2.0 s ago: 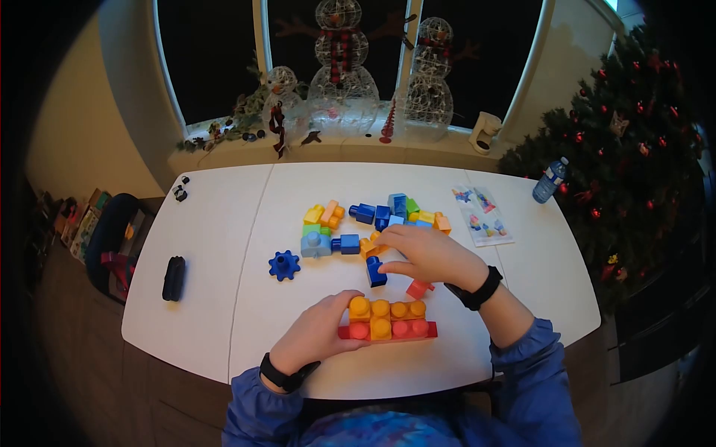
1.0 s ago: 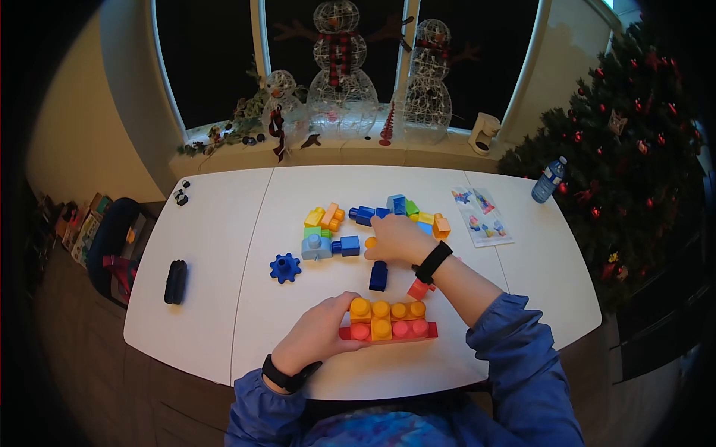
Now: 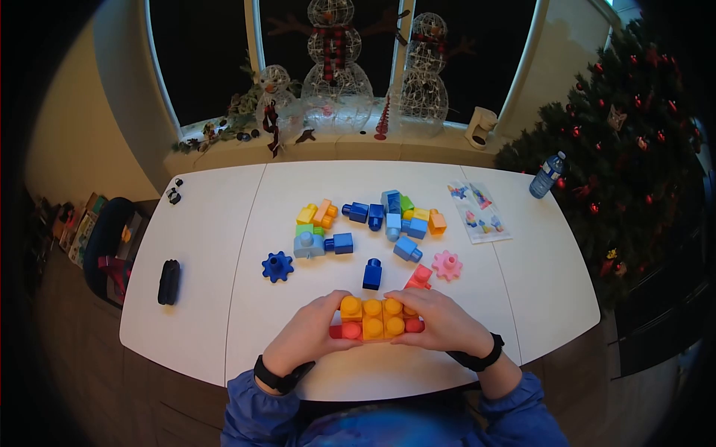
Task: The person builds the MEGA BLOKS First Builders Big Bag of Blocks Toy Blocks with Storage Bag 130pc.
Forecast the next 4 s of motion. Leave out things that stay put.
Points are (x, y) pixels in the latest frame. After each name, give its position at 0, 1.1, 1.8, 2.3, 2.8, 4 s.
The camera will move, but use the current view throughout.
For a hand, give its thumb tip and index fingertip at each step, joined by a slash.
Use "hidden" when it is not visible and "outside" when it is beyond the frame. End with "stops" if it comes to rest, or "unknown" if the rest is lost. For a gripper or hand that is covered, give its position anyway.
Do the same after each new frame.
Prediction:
orange single-stud block: (437, 221) (427, 232) (414, 304) stops
orange two-stud block: (326, 213) (326, 213) (326, 213) (326, 213) (330, 213) (385, 305)
left hand: (359, 342)/(350, 300) (359, 343)/(350, 299) (359, 345)/(350, 299) (311, 227)/(325, 199) (319, 220)/(331, 202) (363, 323)/(374, 296)
right hand: (394, 342)/(388, 295) (429, 246)/(426, 213) (417, 317)/(414, 294) (417, 315)/(412, 293) (417, 316)/(413, 294) (403, 310)/(394, 291)

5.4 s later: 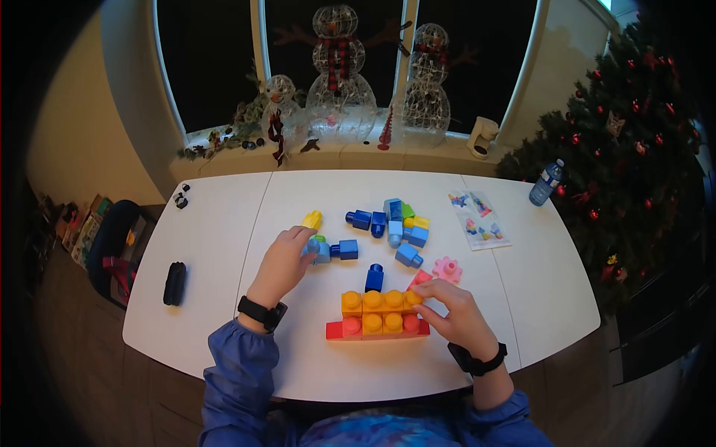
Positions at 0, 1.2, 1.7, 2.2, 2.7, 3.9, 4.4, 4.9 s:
light blue block with axle peg: (318, 251) (365, 320) stops
pink block with axle peg: (421, 279) (421, 279) (421, 279) (420, 281) (439, 277) (402, 314) stops
left hand: (314, 258)/(314, 236) (359, 331)/(360, 316) (344, 328)/(345, 306) (346, 336)/(345, 316) (344, 336)/(348, 318) (325, 296)/(324, 284) (312, 246)/(316, 232) (317, 233)/(312, 223)
right hand: (417, 308)/(417, 292) (416, 308)/(416, 293) (426, 302)/(424, 285) (427, 286)/(419, 272) (450, 286)/(456, 268) (403, 326)/(405, 306) unknown

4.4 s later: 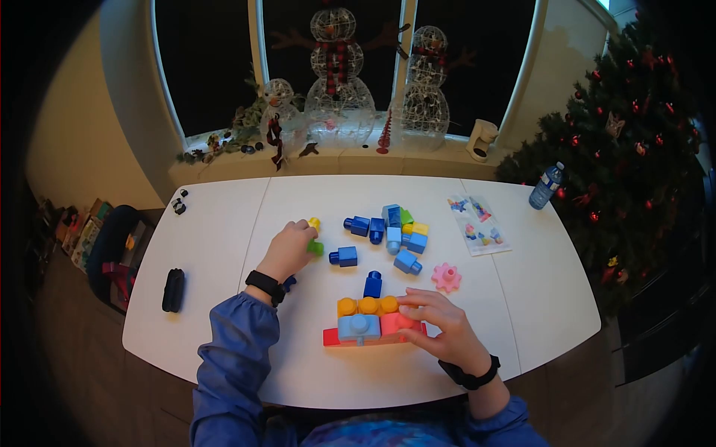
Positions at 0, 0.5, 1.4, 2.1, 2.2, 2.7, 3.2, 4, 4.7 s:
yellow single-stud block: (314, 225) (313, 226) (349, 298) (340, 304) stops
dark blue single-stud block: (373, 284) (373, 284) (373, 284) (373, 284) (373, 284) (373, 286) (377, 287) (364, 302) (364, 302)
left hand: (310, 253)/(314, 239) (315, 240)/(310, 230) (339, 318)/(348, 285) (351, 342)/(348, 293) stops

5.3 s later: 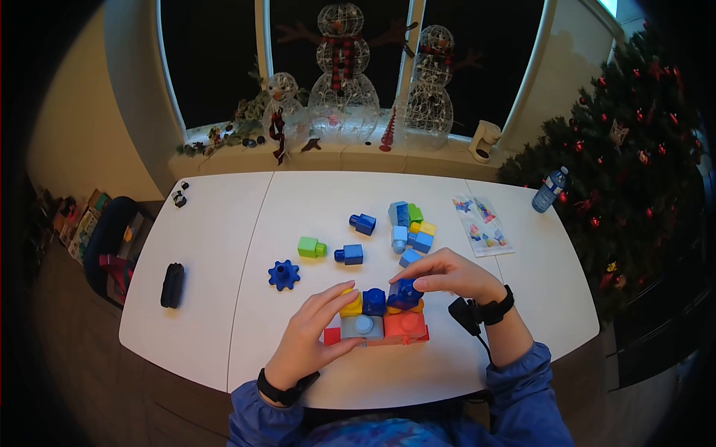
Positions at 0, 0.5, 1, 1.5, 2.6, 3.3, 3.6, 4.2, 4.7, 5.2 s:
yellow single-stud block: (423, 228) (423, 228) (421, 226) (431, 241) (419, 300) stops
green single-stud block: (311, 247) (311, 247) (311, 247) (311, 247) (315, 248) (343, 289) (350, 296) stops
dark blue single-stud block: (350, 254) (350, 254) (350, 254) (350, 254) (350, 254) (350, 254) (350, 254) (350, 254) (350, 254) (385, 245)
left hand: (360, 341)/(357, 292) (358, 341)/(357, 292) (358, 341)/(357, 292) (360, 341)/(357, 292) (307, 253)/(315, 232) (338, 307)/(334, 278) (344, 311)/(344, 284) (362, 333)/(342, 274) (366, 336)/(344, 280) (358, 327)/(345, 285)
right hand: (410, 288)/(393, 283) (399, 298)/(391, 296) (425, 230)/(422, 219) (436, 253)/(435, 218) (425, 315)/(421, 289) (425, 315)/(422, 289) (425, 316)/(422, 289) (428, 305)/(424, 278) (353, 264)/(346, 247) (391, 258)/(380, 226)

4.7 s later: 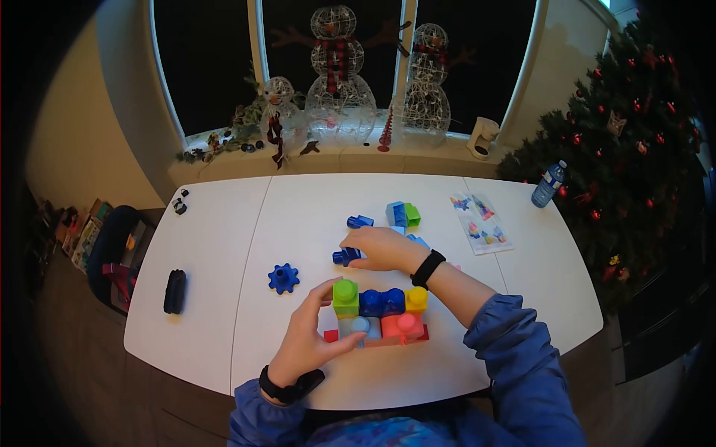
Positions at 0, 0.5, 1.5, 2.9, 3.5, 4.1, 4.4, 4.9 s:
dark blue single-stud block: (348, 256) (379, 246) (372, 299) stops
dark blue single-stud block: (360, 222) (360, 222) (359, 225) (396, 293) stops
green single-stud block: (412, 215) (412, 215) (412, 215) (412, 215) (411, 214) (417, 209) (430, 274) (422, 294)
left hand: (363, 336)/(340, 282) (355, 328)/(341, 287) (351, 316)/(343, 294) stops
right hand: (351, 265)/(344, 249) (386, 259)/(375, 227) (368, 236)/(363, 217) (402, 310)/(407, 287) (413, 211)/(410, 202) (415, 218)/(418, 192) (432, 290)/(439, 247) (423, 306)/(421, 277)

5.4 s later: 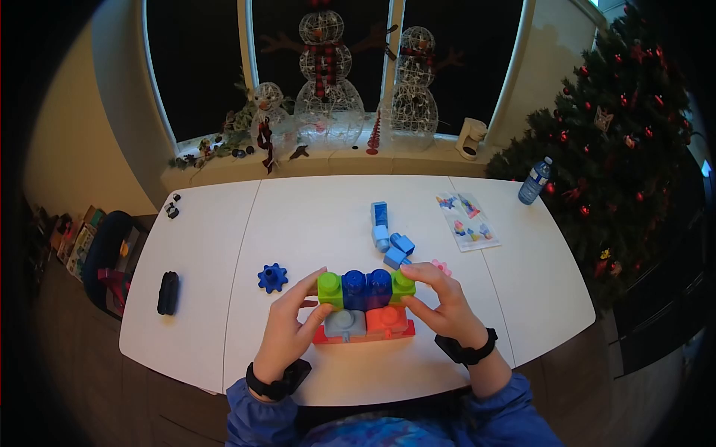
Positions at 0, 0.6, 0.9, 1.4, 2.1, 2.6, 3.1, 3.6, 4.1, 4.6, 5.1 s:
medium blue single-stud block: (396, 258) (395, 258) (391, 253) (364, 245) (350, 276) stops
medium blue single-stud block: (403, 244) (403, 244) (403, 244) (403, 244) (403, 244) (399, 239) (388, 258) (381, 274) stops
light blue rounded block: (379, 213) (379, 213) (379, 213) (379, 213) (379, 213) (379, 213) (379, 213) (379, 213) (377, 212) (377, 185) (369, 254)
left hand: (337, 314)/(322, 266) (354, 323)/(330, 272) stops
right hand: (406, 300)/(400, 270) (393, 258)/(397, 242) (391, 263)/(392, 246) (370, 263)/(358, 224) (368, 240)/(362, 209) (399, 247)/(398, 229) (395, 277)/(390, 234) (394, 281)/(380, 244) (369, 211)/(381, 198) (381, 189)/(387, 163) (380, 272)/(377, 231)

